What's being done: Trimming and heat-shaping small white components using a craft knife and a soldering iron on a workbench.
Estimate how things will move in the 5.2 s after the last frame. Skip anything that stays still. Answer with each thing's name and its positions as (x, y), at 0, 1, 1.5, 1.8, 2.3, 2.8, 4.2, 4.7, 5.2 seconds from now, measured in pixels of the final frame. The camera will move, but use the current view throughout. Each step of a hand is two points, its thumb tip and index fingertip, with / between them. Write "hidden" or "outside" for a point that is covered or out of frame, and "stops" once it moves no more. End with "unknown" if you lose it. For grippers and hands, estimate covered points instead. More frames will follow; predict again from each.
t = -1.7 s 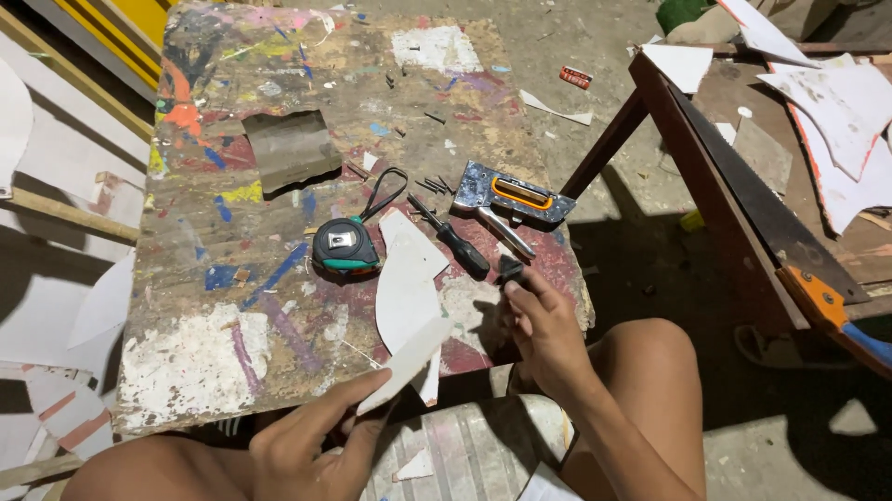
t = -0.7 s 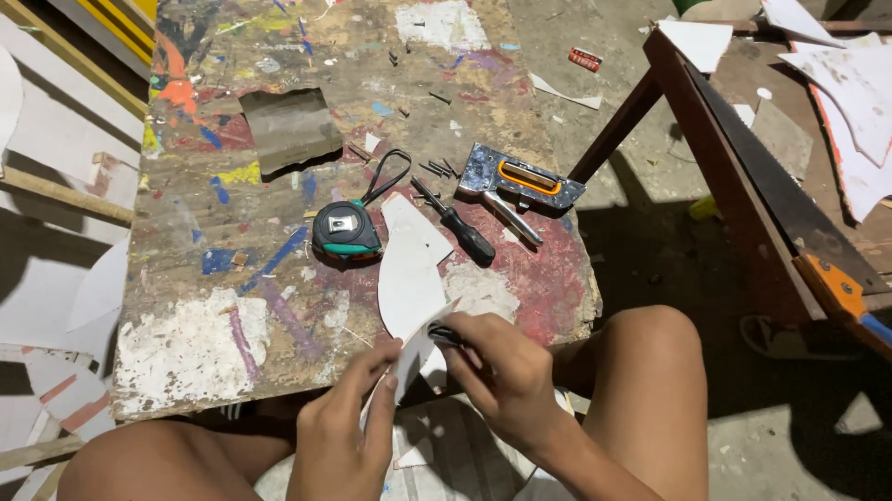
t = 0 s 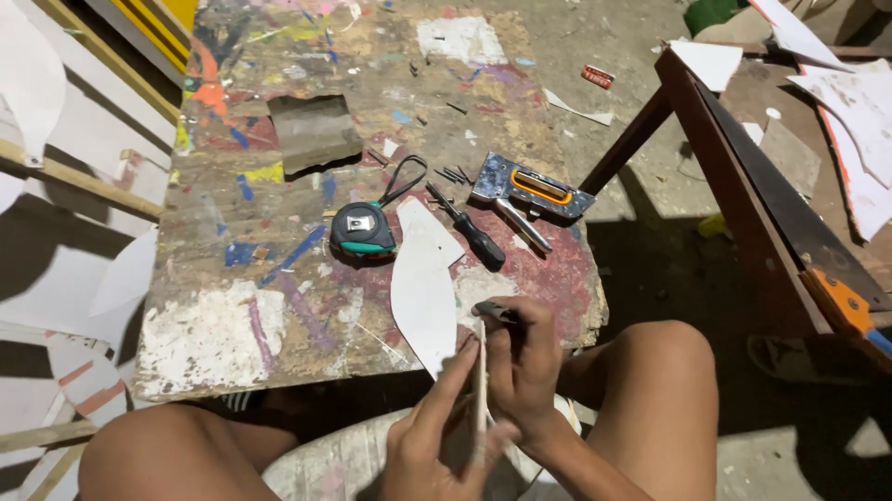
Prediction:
white leaf-shaped cutout: (481, 383) (419, 404) (418, 397) (410, 390) (430, 390) (432, 382) (400, 358) (400, 352) (404, 349)
small folded black sandpaper: (492, 312) (467, 327) (452, 336) (451, 337) (450, 349) (457, 339) (437, 313) (437, 300) (438, 294)
left hand: (493, 415)/(470, 340) (415, 408)/(441, 343) (434, 382)/(441, 340) (436, 397)/(414, 338) (438, 409)/(426, 422) (436, 405)/(432, 414) (397, 365)/(376, 388) stops
right hand: (501, 326)/(498, 302) (489, 365)/(459, 343) (463, 349)/(454, 321) (465, 372)/(450, 328) (471, 380)/(450, 346) (466, 354)/(455, 323) (450, 330)/(444, 303) (450, 319)/(441, 294) (450, 320)/(439, 295)

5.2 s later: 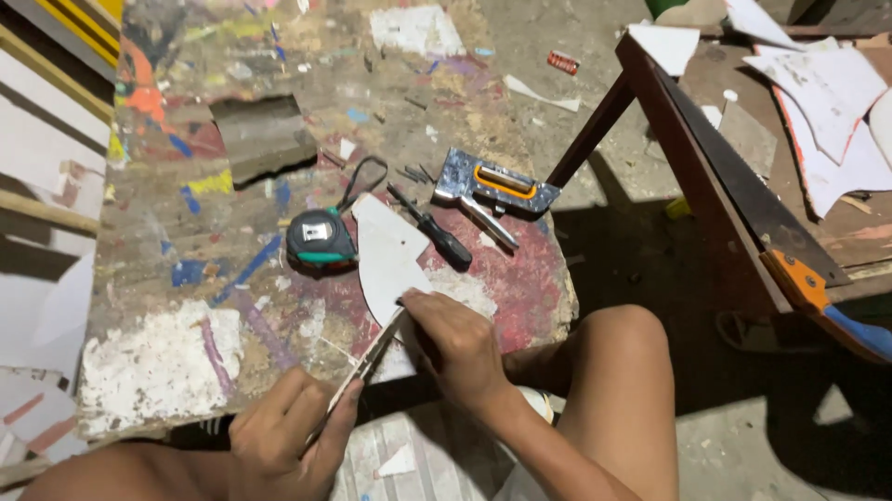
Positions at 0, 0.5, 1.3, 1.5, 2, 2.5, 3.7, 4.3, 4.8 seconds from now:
white leaf-shaped cutout: (365, 363) (366, 366) (373, 368) (363, 363) (365, 363) (383, 362) (374, 377) (378, 379) (354, 384)
small folded black sandpaper: (401, 302) (396, 308) (398, 307) (399, 307) (400, 307) (404, 302) (398, 326) (405, 319) (421, 306)
left hand: (353, 383)/(335, 411) (359, 392)/(334, 423) (366, 390)/(340, 424) (349, 383)/(329, 412) (351, 384)/(322, 425) (381, 391)/(357, 419) (379, 392)/(350, 429) (384, 398)/(348, 430) (357, 404)/(356, 368)
right hand: (416, 327)/(402, 303) (403, 329)/(397, 304) (414, 328)/(407, 296) (439, 341)/(408, 302) (427, 328)/(406, 298) (422, 328)/(407, 293) (422, 347)/(399, 327) (443, 347)/(408, 319) (430, 322)/(428, 295)

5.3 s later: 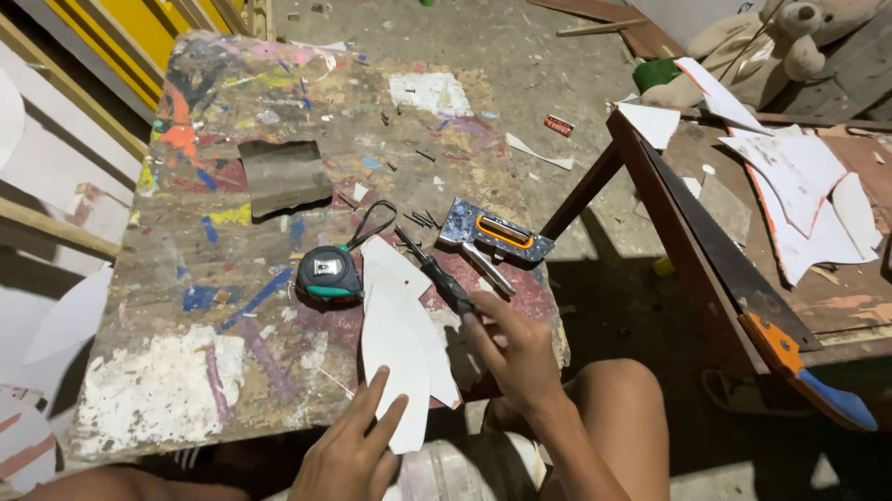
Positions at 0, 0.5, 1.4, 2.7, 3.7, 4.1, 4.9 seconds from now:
white leaf-shaped cutout: (396, 362) (407, 331) (401, 324) stops
small folded black sandpaper: (464, 305) (470, 276) stops
left hand: (395, 457)/(401, 393) (444, 447)/(410, 349) (446, 443)/(422, 366) (430, 410)/(425, 370) (428, 407)/(421, 369) stops
right hand: (469, 323)/(469, 298) (466, 342)/(461, 338) (432, 369)/(444, 332) (431, 367)/(441, 331) stops

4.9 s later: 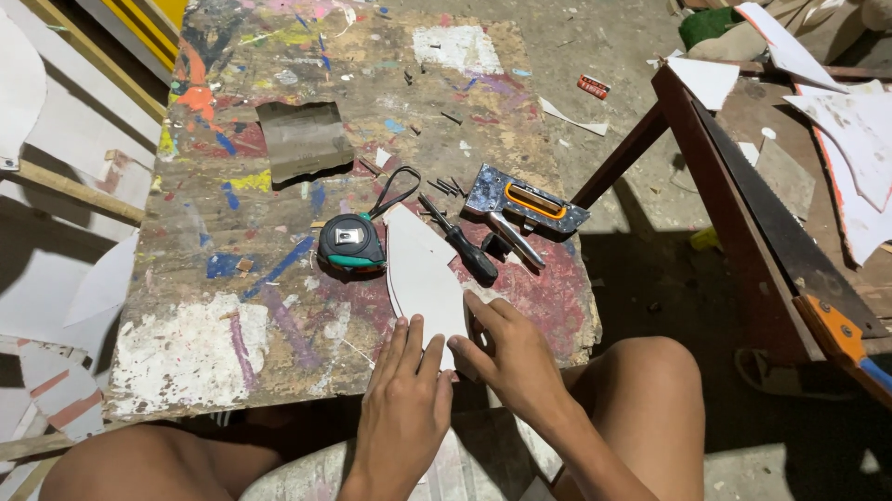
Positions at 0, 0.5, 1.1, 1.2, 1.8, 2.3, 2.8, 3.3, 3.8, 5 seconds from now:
white leaf-shaped cutout: (425, 289) (427, 292) (424, 291) (424, 291) (417, 304) (412, 311) (392, 320) (418, 326) (425, 334) (423, 343)
white leaf-shaped cutout with pink marks: hidden hidden (463, 370) (464, 370) (461, 380) (459, 380) (461, 397) (463, 413) (467, 427) (462, 437)
left hand: (448, 375)/(442, 336) (450, 377)/(443, 338) (444, 382)/(440, 343) (445, 382)/(441, 341) (400, 335)/(375, 311) (390, 337)/(377, 322) (384, 338)/(384, 332) (391, 340)/(382, 327) (396, 341)/(390, 330) (391, 337)/(391, 332)
right hand: (453, 338)/(465, 296) (471, 325)/(461, 309) (461, 334)/(465, 319) (462, 335)/(466, 318) (462, 343)/(464, 328) (458, 349)/(461, 334) (448, 364)/(452, 356) (464, 327)/(464, 333) (455, 331)/(454, 336) (452, 333)/(456, 319)

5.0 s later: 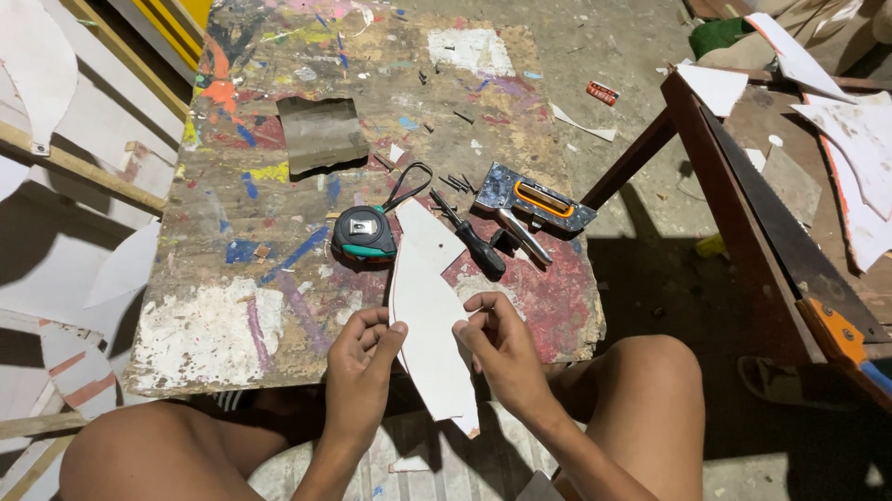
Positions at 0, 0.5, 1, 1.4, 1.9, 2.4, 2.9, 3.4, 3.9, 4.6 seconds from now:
white leaf-shaped cutout: (431, 331) (405, 335) (396, 331) (413, 359) (436, 397) (461, 436) (471, 384) (467, 377) stops
white leaf-shaped cutout with pink marks: (466, 423) (415, 435) (393, 436) (396, 369) (447, 380) (460, 364) (472, 316) (476, 305) (459, 290) (459, 290)
black screwdriver handle: (481, 250) (481, 250) (506, 255) (553, 275) (507, 308) (547, 287) (569, 281) (572, 285) (535, 305) (484, 315)
thin metal screwdriver shaft: (445, 206) (445, 206) (464, 223) (512, 316) (516, 378) hidden hidden hidden (519, 343) (377, 313)
left hand: (400, 325)/(400, 320) (379, 323)/(388, 313) (371, 320)/(382, 315) (398, 344)/(437, 356) (428, 354)/(488, 364) (440, 367)/(428, 388) (455, 325)/(438, 345) (455, 327)/(428, 302) (516, 365)/(521, 396) (420, 319)/(416, 307)
right hand: (459, 322)/(463, 310) (494, 277)/(507, 258) (503, 258)/(505, 258) (577, 248)/(548, 263) (479, 316)/(498, 326) (517, 280)/(514, 284) (540, 268)/(540, 279) (564, 258)/(535, 273) (553, 253)/(541, 273) (498, 288)/(494, 298)

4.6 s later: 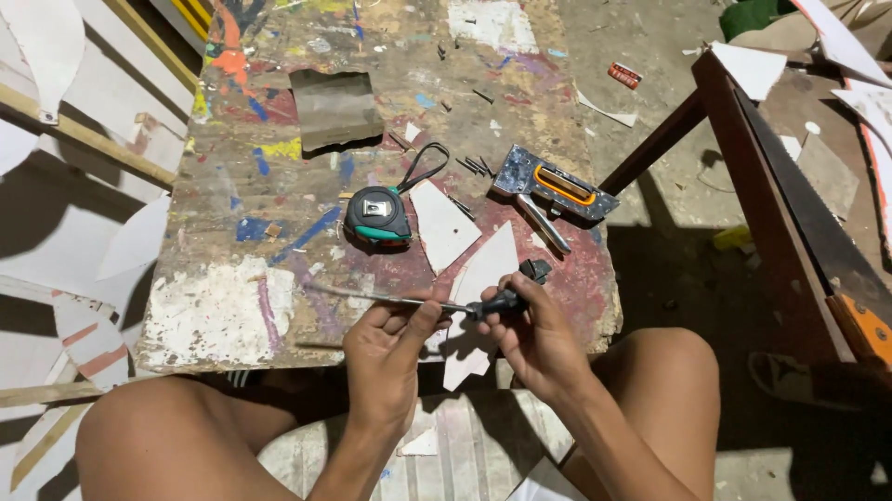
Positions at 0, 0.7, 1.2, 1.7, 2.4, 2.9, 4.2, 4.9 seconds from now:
black screwdriver handle: (499, 303) (490, 298) (488, 299) (489, 299) (568, 291) (563, 294) (580, 308) (580, 308)
thin metal screwdriver shaft: (390, 298) (378, 310) (369, 309) (383, 323) (370, 323) (401, 327) (379, 337) hidden
white tapered scrap with a hole: (445, 227) (445, 227) (445, 227) (445, 227) (445, 227) (445, 227) (424, 207) (388, 324)
left hand: (434, 305)/(430, 292) (434, 310)/(435, 302) (427, 310)/(422, 301) (422, 312)/(412, 317) (411, 307)/(411, 311) (424, 321)/(431, 330) (303, 319)/(313, 358) (327, 355)/(344, 400)
right hand: (515, 275)/(510, 285) (503, 280)/(498, 287) (512, 291)/(505, 287) (513, 291)/(502, 285) (547, 272)/(556, 288) (549, 271)/(559, 264) (461, 238)/(451, 217) (391, 406)/(389, 339)

